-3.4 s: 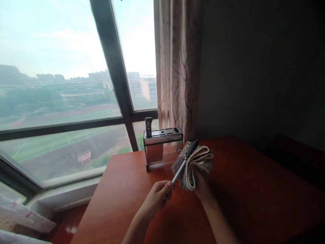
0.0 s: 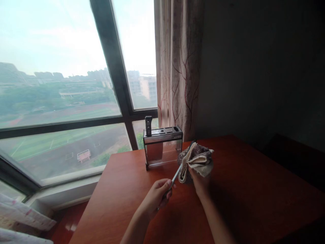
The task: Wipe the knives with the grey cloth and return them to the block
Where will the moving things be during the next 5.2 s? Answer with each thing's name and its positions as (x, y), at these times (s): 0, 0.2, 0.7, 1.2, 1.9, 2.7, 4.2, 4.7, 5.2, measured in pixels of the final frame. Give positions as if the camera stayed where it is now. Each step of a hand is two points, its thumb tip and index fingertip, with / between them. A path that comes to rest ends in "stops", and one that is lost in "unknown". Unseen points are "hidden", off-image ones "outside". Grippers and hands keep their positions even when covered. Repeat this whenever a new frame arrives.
black-handled honing steel: (175, 178) (178, 178) (180, 172) (175, 179) (181, 178) (176, 172) (182, 177) (180, 180) (182, 185)
folded grey cloth: (195, 163) (187, 167) (188, 165) (191, 165) (201, 162) (198, 162) (201, 163) stops
left hand: (171, 180)/(175, 188) (172, 182)/(177, 192) (175, 180)/(175, 188) (174, 184)/(176, 183) (174, 183)/(174, 193) (172, 179)/(172, 183) (178, 183)/(177, 192) (177, 185)/(179, 185) (181, 187)/(181, 198)
right hand: (188, 166)/(193, 159) (191, 167)/(187, 162) (190, 165)/(186, 162) (188, 163)/(192, 157) (211, 163)/(203, 158) (207, 163)/(200, 158) (212, 164)/(202, 159) (203, 161)/(199, 155) (201, 161)/(198, 157)

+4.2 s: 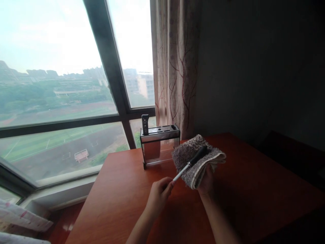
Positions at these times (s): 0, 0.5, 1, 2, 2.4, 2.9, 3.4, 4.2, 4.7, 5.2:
black-handled honing steel: (179, 175) (177, 178) (179, 184) (172, 181) (171, 173) (176, 180) (173, 175) (173, 178) (171, 176) (170, 175)
folded grey cloth: (198, 161) (198, 161) (196, 163) (188, 163) (187, 163) (192, 163) (195, 161) stops
left hand: (175, 182)/(174, 190) (174, 183)/(176, 183) (178, 185)/(178, 196) (171, 179)/(170, 191) (167, 178)/(168, 179) (173, 182)/(173, 193) (168, 181)/(168, 181) (170, 183)/(168, 189) (166, 179)/(166, 185) (166, 179)/(165, 180)
right hand: (208, 162)/(199, 157) (200, 159)/(196, 153) (198, 159)/(195, 155) (184, 165)/(186, 159) (186, 163)/(190, 156) (196, 161)/(192, 160) (200, 158)/(196, 155) stops

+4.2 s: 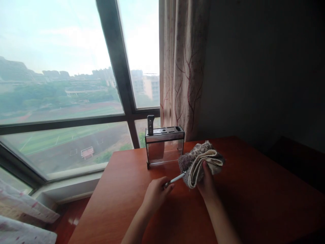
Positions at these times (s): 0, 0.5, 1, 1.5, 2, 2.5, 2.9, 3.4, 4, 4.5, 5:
black-handled honing steel: (176, 179) (174, 177) (173, 176) (175, 179) (173, 177) (175, 181) (171, 177) (174, 179) (178, 184) (172, 177) (178, 187)
left hand: (173, 184)/(171, 190) (169, 180)/(169, 185) (169, 180)/(168, 180) (171, 181)/(169, 190) (169, 180)/(168, 182) (172, 182)/(169, 191) (167, 180)/(166, 182) (172, 181)/(169, 190) (176, 183)/(176, 197) (169, 181)/(169, 177) (177, 182)/(179, 196)

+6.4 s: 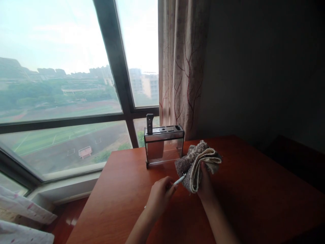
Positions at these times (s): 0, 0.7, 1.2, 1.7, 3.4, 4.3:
black-handled honing steel: (178, 182) (183, 187) (180, 180) (181, 181) (182, 186) (180, 177)
folded grey cloth: (198, 165) (202, 164) (204, 164) (196, 167) (197, 168) (191, 166)
left hand: (177, 185)/(175, 189) (179, 187)/(179, 201) (178, 186)/(175, 193) (181, 185)/(178, 197) (181, 185)/(183, 198) (178, 181)/(177, 194)

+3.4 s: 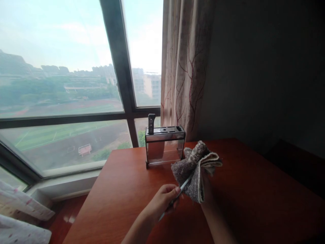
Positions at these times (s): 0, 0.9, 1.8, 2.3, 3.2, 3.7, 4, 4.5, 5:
black-handled honing steel: (182, 187) (180, 178) (181, 184) (179, 186) (176, 175) (175, 174) (172, 171) (175, 173) (176, 173)
folded grey cloth: (197, 169) (191, 168) (192, 176) (191, 174) (189, 171) (189, 172) (191, 171) (191, 169) (189, 171)
left hand: (181, 187)/(183, 200) (178, 182)/(176, 195) (177, 185)/(176, 200) (175, 185)/(171, 201) (172, 182)/(170, 183) stops
right hand: (200, 167)/(191, 165) (194, 168)/(191, 164) (194, 174)/(190, 171) unknown

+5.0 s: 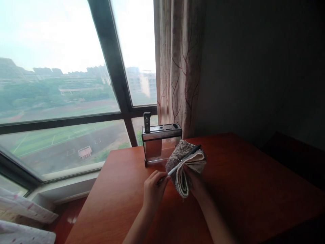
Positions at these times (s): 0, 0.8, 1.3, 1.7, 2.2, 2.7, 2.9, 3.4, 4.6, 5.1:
black-handled honing steel: (173, 170) (172, 168) (175, 173) (175, 174) (181, 177) (181, 181) (178, 176) (174, 173) (172, 171) (173, 163)
folded grey cloth: (186, 167) (186, 166) (187, 166) (203, 160) (205, 160) (207, 161) (204, 157) (203, 158) (192, 160) (173, 173)
left hand: (169, 177)/(169, 177) (168, 176)/(168, 176) (172, 176)/(172, 189) (172, 179)/(172, 184) (176, 183)/(177, 189) (177, 185)/(176, 195) (174, 182)/(171, 192) (168, 178)/(169, 178) (168, 175)/(169, 179) (169, 178)/(172, 171)
right hand: (184, 166)/(186, 164) (186, 164)/(185, 162) (189, 164)/(187, 161) (206, 160)/(202, 156) unknown

